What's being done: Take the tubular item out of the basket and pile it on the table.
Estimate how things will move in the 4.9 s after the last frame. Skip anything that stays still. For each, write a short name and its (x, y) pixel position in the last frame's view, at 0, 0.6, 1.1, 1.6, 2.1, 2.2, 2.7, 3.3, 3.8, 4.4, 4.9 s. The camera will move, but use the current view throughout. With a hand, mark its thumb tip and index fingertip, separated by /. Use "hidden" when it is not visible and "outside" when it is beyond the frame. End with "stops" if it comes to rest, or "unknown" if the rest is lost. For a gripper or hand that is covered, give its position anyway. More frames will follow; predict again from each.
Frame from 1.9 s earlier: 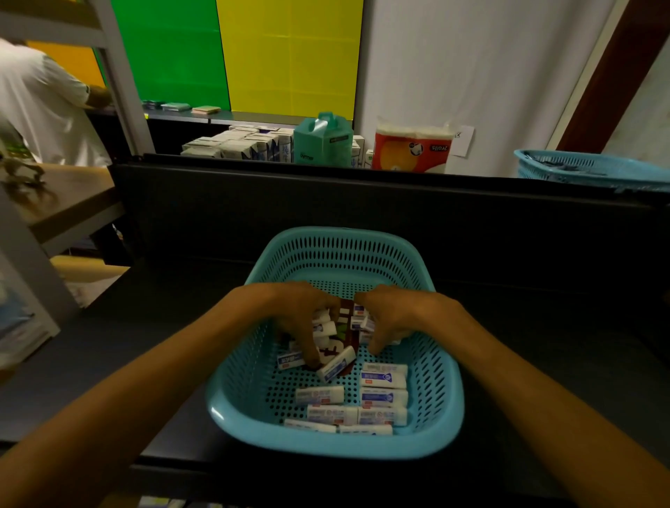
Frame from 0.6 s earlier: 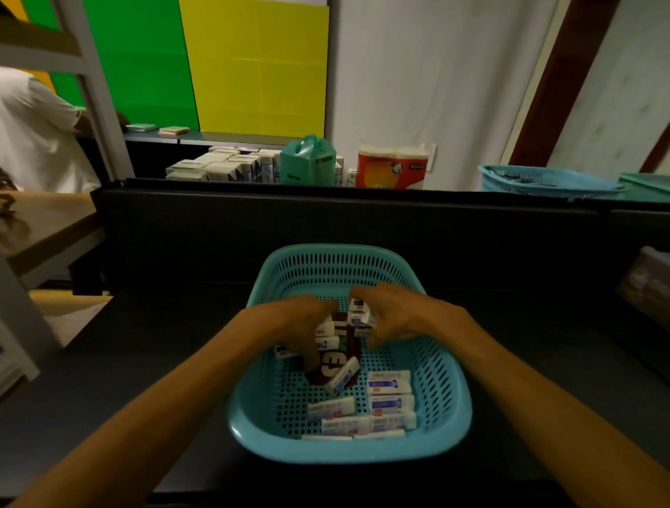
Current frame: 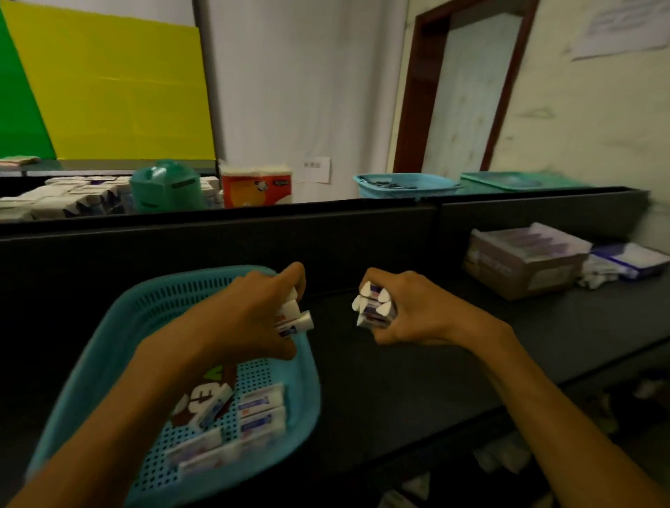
bunch of white and blue tubes: (292, 316) (586, 342) (652, 306) (615, 266) (584, 264) (585, 264) hidden hidden hidden hidden hidden
bunch of white and blue tubes: (373, 306) outside outside (645, 254) (593, 257) (596, 256) (612, 254) hidden hidden hidden hidden
left hand: (296, 350)/(305, 296) (594, 371)/(592, 327) (659, 326)/(657, 297) (617, 277)/(609, 250) (597, 273)/(573, 245) (598, 272)/(574, 243) (613, 261)/(593, 230) (645, 266)/(619, 233) (608, 320)/(570, 277) (461, 392)/(418, 340) (233, 396)/(193, 353)
right hand: (374, 337)/(365, 302) (669, 385)/(664, 349) outside (642, 272)/(635, 250) (596, 269)/(574, 249) (600, 268)/(577, 248) (636, 248)/(616, 229) (659, 259)/(636, 235) (626, 302)/(594, 272) (472, 354)/(434, 316) (279, 364)/(245, 325)

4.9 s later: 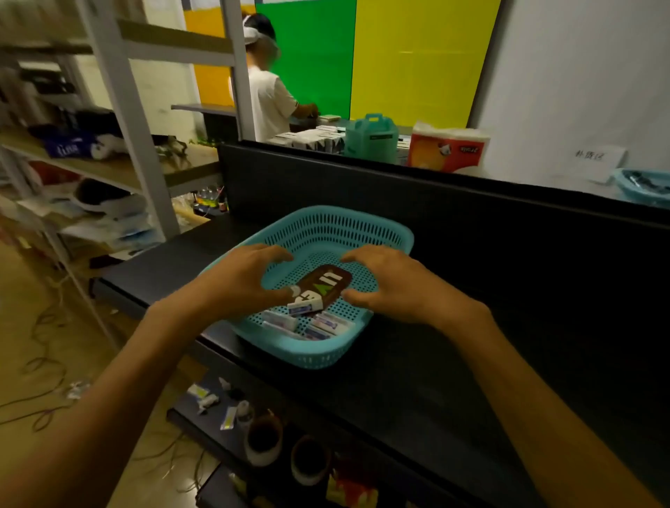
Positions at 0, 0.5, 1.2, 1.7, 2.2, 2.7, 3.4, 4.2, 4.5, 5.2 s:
bunch of white and blue tubes: (288, 318) (288, 318) (297, 306) (307, 304) (306, 304) (304, 280) (416, 301) outside outside outside
bunch of white and blue tubes: (328, 326) (328, 326) (325, 317) (325, 319) (324, 316) (324, 290) (538, 364) hidden hidden outside
left hand: (297, 293)/(295, 252) (275, 333)/(329, 296) (289, 323)/(330, 284) (294, 324)/(330, 289) (288, 327)/(325, 298) (301, 294)/(318, 276) (424, 328)/(441, 291) outside unknown
right hand: (339, 294)/(335, 252) (301, 336)/(314, 299) (315, 337)/(325, 304) (310, 340)/(331, 296) (317, 333)/(324, 313) (315, 308)/(315, 288) (510, 389)/(513, 354) unknown

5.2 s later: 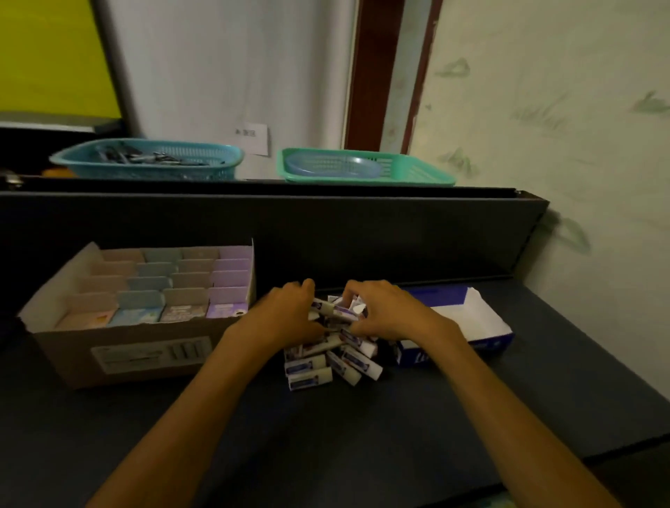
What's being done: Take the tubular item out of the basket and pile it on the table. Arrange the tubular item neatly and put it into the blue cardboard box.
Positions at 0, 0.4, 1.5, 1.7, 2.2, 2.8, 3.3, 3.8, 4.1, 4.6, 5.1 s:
blue cardboard box: (450, 325) (450, 325) (450, 325) (440, 326) (444, 325) (440, 329) stops
small white and blue tube: hidden hidden hidden hidden hidden hidden (357, 298) (388, 268) (412, 266) (437, 269) (441, 272)
small white and blue tube: hidden hidden hidden hidden hidden hidden (354, 315) (358, 311) (368, 297) (409, 269) (414, 272)
left hand: (324, 326)/(318, 289) (330, 315)/(325, 277) (390, 303)/(389, 274) (400, 316)/(400, 283) (394, 300)/(389, 269) (346, 310)/(344, 285) (349, 317)/(355, 303) (357, 312)/(363, 298) (368, 299)/(372, 287) (408, 272)/(411, 260) (414, 277)/(419, 257)
right hand: (350, 329)/(342, 302) (350, 319)/(334, 271) (437, 293)/(428, 272) (454, 299)/(444, 275) (472, 312)/(470, 298) (422, 290)/(414, 263) (357, 303)/(348, 297) (395, 271)/(383, 262) (419, 268)/(409, 260) (444, 271)/(432, 262) (448, 272)/(439, 264)

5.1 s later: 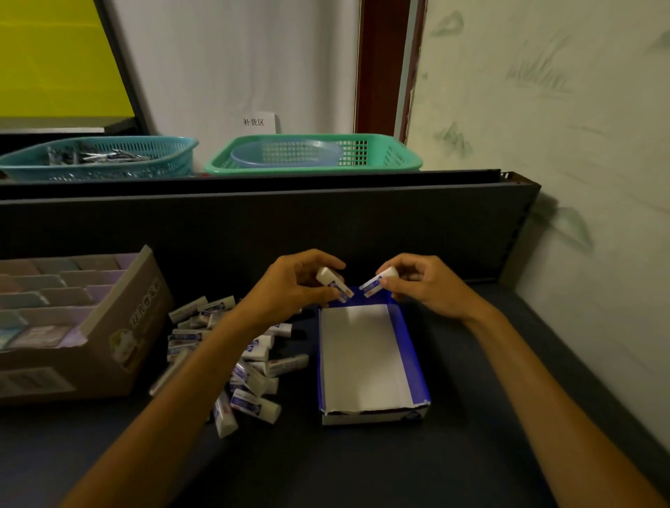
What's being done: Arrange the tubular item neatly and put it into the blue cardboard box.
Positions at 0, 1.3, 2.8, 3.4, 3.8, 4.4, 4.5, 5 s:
small white and blue tube: (378, 282) (377, 278) (365, 296) (365, 303) (366, 305) stops
small white and blue tube: (335, 284) (338, 287) (337, 305) stops
left hand: (335, 290)/(343, 266) (345, 290)/(350, 271) (339, 311)/(345, 275) (337, 310)/(342, 284) (337, 310)/(343, 285) (334, 304)/(340, 285) stops
right hand: (385, 283)/(377, 272) (373, 284)/(372, 262) (363, 299)/(354, 284) (363, 299)/(362, 291) (369, 300)/(361, 294) (366, 305)/(363, 300) stops

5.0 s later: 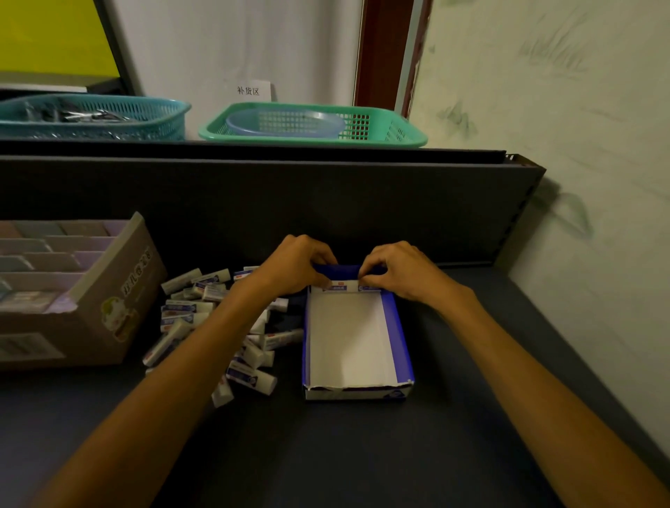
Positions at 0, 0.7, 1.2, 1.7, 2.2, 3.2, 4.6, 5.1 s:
small white and blue tube: hidden (244, 322) (244, 322) (242, 320) (240, 292) (316, 273) (337, 286) (334, 293)
small white and blue tube: (283, 338) (283, 338) (283, 338) (276, 339) (298, 285) (372, 276) (372, 275) (365, 288)
left hand: (331, 282)/(338, 264) (259, 289)/(261, 248) (228, 320)/(236, 286) (232, 325)/(248, 308) (236, 300)/(249, 274) (323, 286)/(329, 266) (342, 289)/(349, 274) (338, 293)/(342, 276)
right hand: (361, 280)/(357, 277) (312, 278)/(308, 247) (265, 319)/(258, 296) (276, 342)/(262, 324) (295, 298)/(289, 277) (368, 288)/(369, 266) (376, 273)/(370, 264) (368, 287)/(362, 277)

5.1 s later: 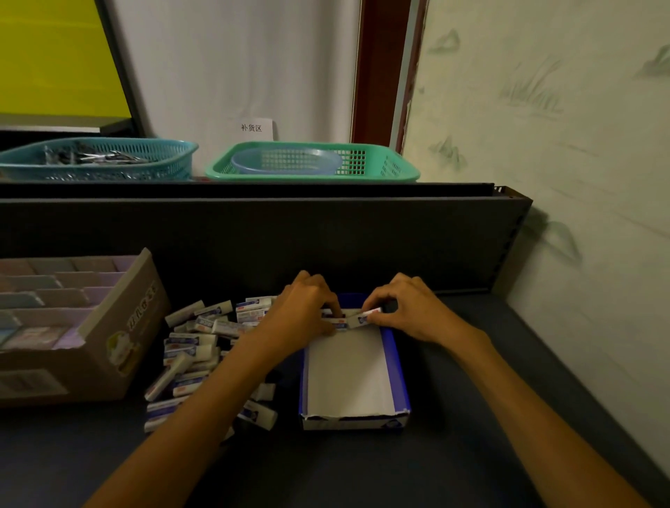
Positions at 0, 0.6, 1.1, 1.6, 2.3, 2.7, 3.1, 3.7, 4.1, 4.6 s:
small white and blue tube: hidden hidden hidden hidden hidden hidden (231, 333) (235, 313) (272, 279) (300, 281)
small white and blue tube: hidden hidden hidden hidden hidden (280, 316) (280, 316) (279, 316) (314, 292) (348, 287)
left hand: (338, 323)/(342, 306) (330, 321)/(336, 303) (325, 320)/(330, 290) (327, 322)/(332, 294) (321, 304)/(321, 267) (265, 333)/(264, 286) (230, 337)/(235, 296) (229, 317)/(243, 299) (272, 297)/(269, 272) (301, 291)/(307, 272)
right hand: (367, 316)/(362, 307) (361, 317)/(358, 305) (360, 318)/(357, 293) (360, 326)/(353, 300) (341, 299)/(338, 265) (290, 321)/(284, 285) (270, 333)/(264, 306) (276, 324)/(266, 305) (312, 308)/(305, 287) (345, 301)/(338, 278)

